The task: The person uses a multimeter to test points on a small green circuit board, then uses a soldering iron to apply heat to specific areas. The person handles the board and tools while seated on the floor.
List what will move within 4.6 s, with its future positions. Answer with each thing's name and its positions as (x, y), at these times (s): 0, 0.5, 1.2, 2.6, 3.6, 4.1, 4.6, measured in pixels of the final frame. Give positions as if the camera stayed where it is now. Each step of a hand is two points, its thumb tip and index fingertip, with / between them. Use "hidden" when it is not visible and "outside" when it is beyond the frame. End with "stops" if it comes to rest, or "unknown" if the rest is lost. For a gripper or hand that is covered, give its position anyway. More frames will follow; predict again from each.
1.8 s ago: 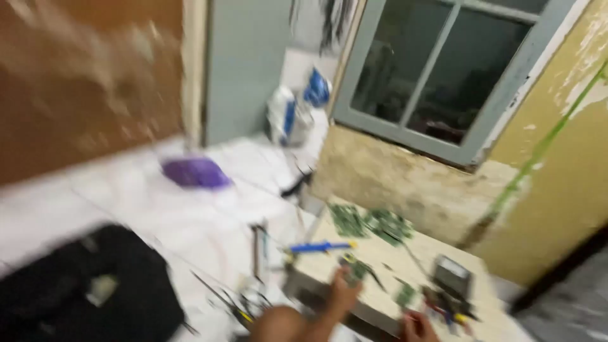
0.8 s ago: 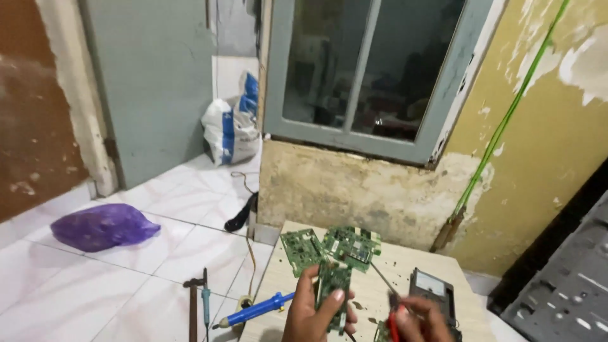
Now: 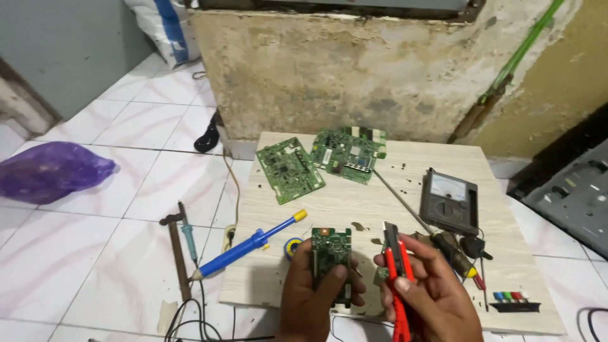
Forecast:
small green circuit board with copper pad: (332, 265) (326, 277) (334, 283) (350, 285) (346, 288) (328, 277) (320, 278)
red utility knife: (399, 280) (402, 289) (409, 304) (404, 315) (404, 321) (387, 312) (384, 319)
left hand: (339, 273)/(331, 244) (333, 284)/(329, 250) (333, 296)/(337, 262) (353, 307)/(347, 277) (349, 313)/(342, 288) (333, 290)/(327, 259) (324, 285)/(326, 266)
right hand: (402, 285)/(398, 240) (411, 303)/(409, 271) (412, 317)/(410, 278) (413, 329)/(405, 295) (413, 331)/(401, 302) (389, 323)/(390, 287) (385, 329)/(385, 296)

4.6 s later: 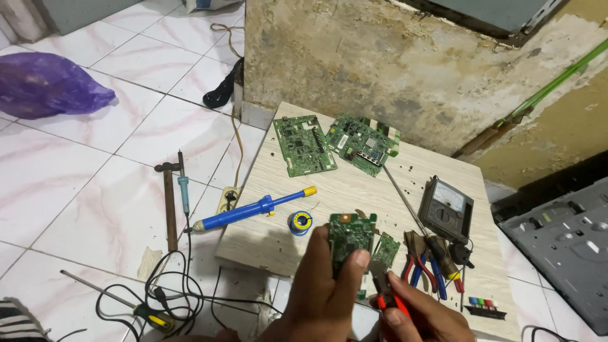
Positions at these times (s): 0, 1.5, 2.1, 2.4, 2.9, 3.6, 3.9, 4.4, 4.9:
small green circuit board with copper pad: (351, 252) (360, 261) (357, 259) (335, 238) (350, 250) (365, 258) (366, 260) (356, 259) (340, 245)
red utility knife: (390, 305) (394, 300) (392, 300) (384, 310) (410, 300) (404, 293) (403, 294) (394, 295) (382, 305)
left hand: (358, 259)/(357, 242) (366, 265)/(368, 245) (361, 264)/(364, 244) (341, 239)/(340, 233) (349, 246)/(354, 247) (362, 258)/(367, 258) (365, 260)/(369, 261) (356, 256)/(364, 248) (339, 244)/(345, 236)
right hand: (390, 314)/(394, 284) (395, 311)/(399, 277) (395, 311)/(396, 279) (384, 321)/(385, 292) (410, 312)/(417, 276) (405, 307)/(413, 270) (400, 307)/(411, 273) (391, 309)/(399, 275) (383, 315)/(386, 285)

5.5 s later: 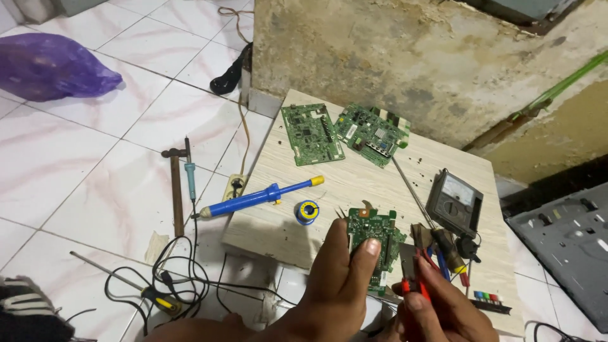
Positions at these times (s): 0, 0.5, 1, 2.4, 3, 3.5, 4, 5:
small green circuit board with copper pad: (371, 249) (368, 253) (369, 253) (364, 250) (361, 253) (347, 238) (366, 252) (357, 255)
red utility knife: (413, 290) (406, 287) (407, 286) (404, 287) (395, 290) (415, 294) (406, 288) (393, 291)
left hand: (368, 247)/(373, 244) (367, 249)/(372, 246) (369, 249)/(371, 249) (365, 244)/(366, 244) (362, 249)/(365, 237) (348, 236)/(354, 236) (366, 250)/(370, 245) (359, 252)/(364, 236)
right hand: (413, 302)/(422, 269) (405, 300)/(415, 266) (406, 298)/(417, 266) (403, 300)/(414, 269) (392, 301)/(403, 269) (416, 306)/(420, 272) (406, 301)/(415, 270) (391, 304)/(400, 270)

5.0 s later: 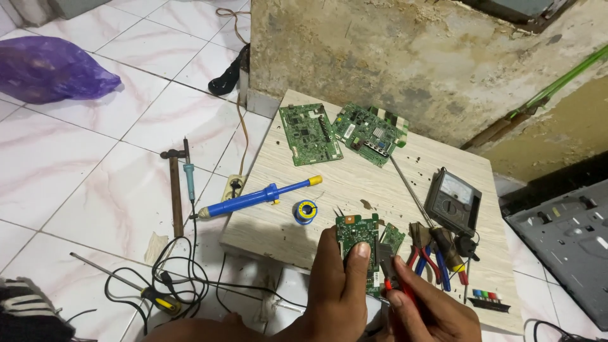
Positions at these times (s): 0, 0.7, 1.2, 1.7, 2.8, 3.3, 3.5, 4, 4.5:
small green circuit board with copper pad: (358, 255) (345, 237) (367, 251) (373, 253) (382, 261) (381, 261) (382, 261) (376, 261) (376, 257)
red utility knife: (394, 290) (423, 298) (411, 298) (409, 296) (412, 303) (411, 303) (409, 303) (405, 298) (404, 303)
left hand: (360, 251)/(365, 235) (345, 235)/(350, 232) (368, 249)/(376, 240) (373, 255)/(380, 241) (383, 265)/(392, 251) (383, 265)/(390, 244) (384, 267)/(387, 240) (382, 268)/(365, 235) (380, 261)/(382, 239)
right hand: (392, 303)/(401, 269) (429, 310)/(431, 271) (408, 299)/(415, 265) (403, 299)/(411, 264) (414, 296)/(422, 268) (407, 296)/(414, 271) (406, 297)/(412, 268) (398, 296)/(406, 273) (398, 299)/(403, 271)

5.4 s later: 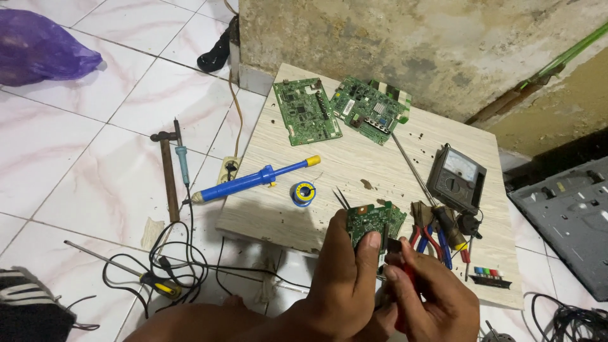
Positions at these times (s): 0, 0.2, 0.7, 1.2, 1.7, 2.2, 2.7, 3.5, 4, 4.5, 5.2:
small green circuit board with copper pad: (366, 239) (364, 240) (363, 238) (368, 234) (360, 237) (357, 238) (352, 236) (336, 243) (340, 247) (346, 241) (346, 239)
red utility knife: (401, 280) (397, 282) (395, 283) (406, 305) (399, 307) (406, 308) (396, 308) hidden hidden (381, 271) (392, 265)
left hand: (373, 243)/(364, 212) (370, 240)/(369, 215) (368, 238)/(369, 215) (368, 230)/(371, 226) (382, 258)/(379, 216) (366, 263)/(374, 217) (371, 259)/(370, 215) (373, 255)/(351, 228) (377, 264)/(355, 238) (352, 246)/(358, 225) (350, 239)/(350, 219)
right hand: (391, 278)/(399, 252) (389, 280)/(397, 249) (387, 279)/(395, 248) (382, 283)/(393, 263) (373, 296)/(382, 281) (372, 300)/(381, 289) (363, 298)/(371, 292) (356, 302)/(357, 280) (358, 311)/(365, 281) (366, 278)/(367, 255) (381, 273)/(377, 251)

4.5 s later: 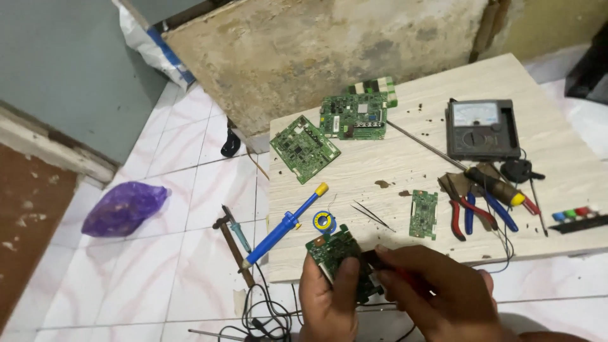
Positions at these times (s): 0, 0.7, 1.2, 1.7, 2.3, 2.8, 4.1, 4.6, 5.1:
small green circuit board with copper pad: (344, 264) (352, 259) (364, 263) (353, 259) (360, 263) (361, 264) (364, 262) (356, 260) (347, 258)
red utility knife: (401, 275) (411, 263) (414, 259) (414, 267) (435, 276) (427, 280) (432, 277) (426, 282) (432, 285)
left hand: (351, 267)/(351, 244) (352, 258)/(350, 237) (367, 263)/(373, 242) (356, 258)/(361, 239) (363, 263)/(368, 243) (365, 266)/(367, 242) (366, 264)/(369, 243) (358, 259)/(364, 243) (350, 258)/(354, 244)
right hand: (388, 287)/(382, 264) (403, 276)/(392, 255) (408, 266)/(401, 248) (410, 272)/(406, 260) (424, 258)/(421, 241) (413, 266)/(408, 250) (421, 259)/(417, 239) (410, 268)/(406, 253) (418, 271)/(410, 250)

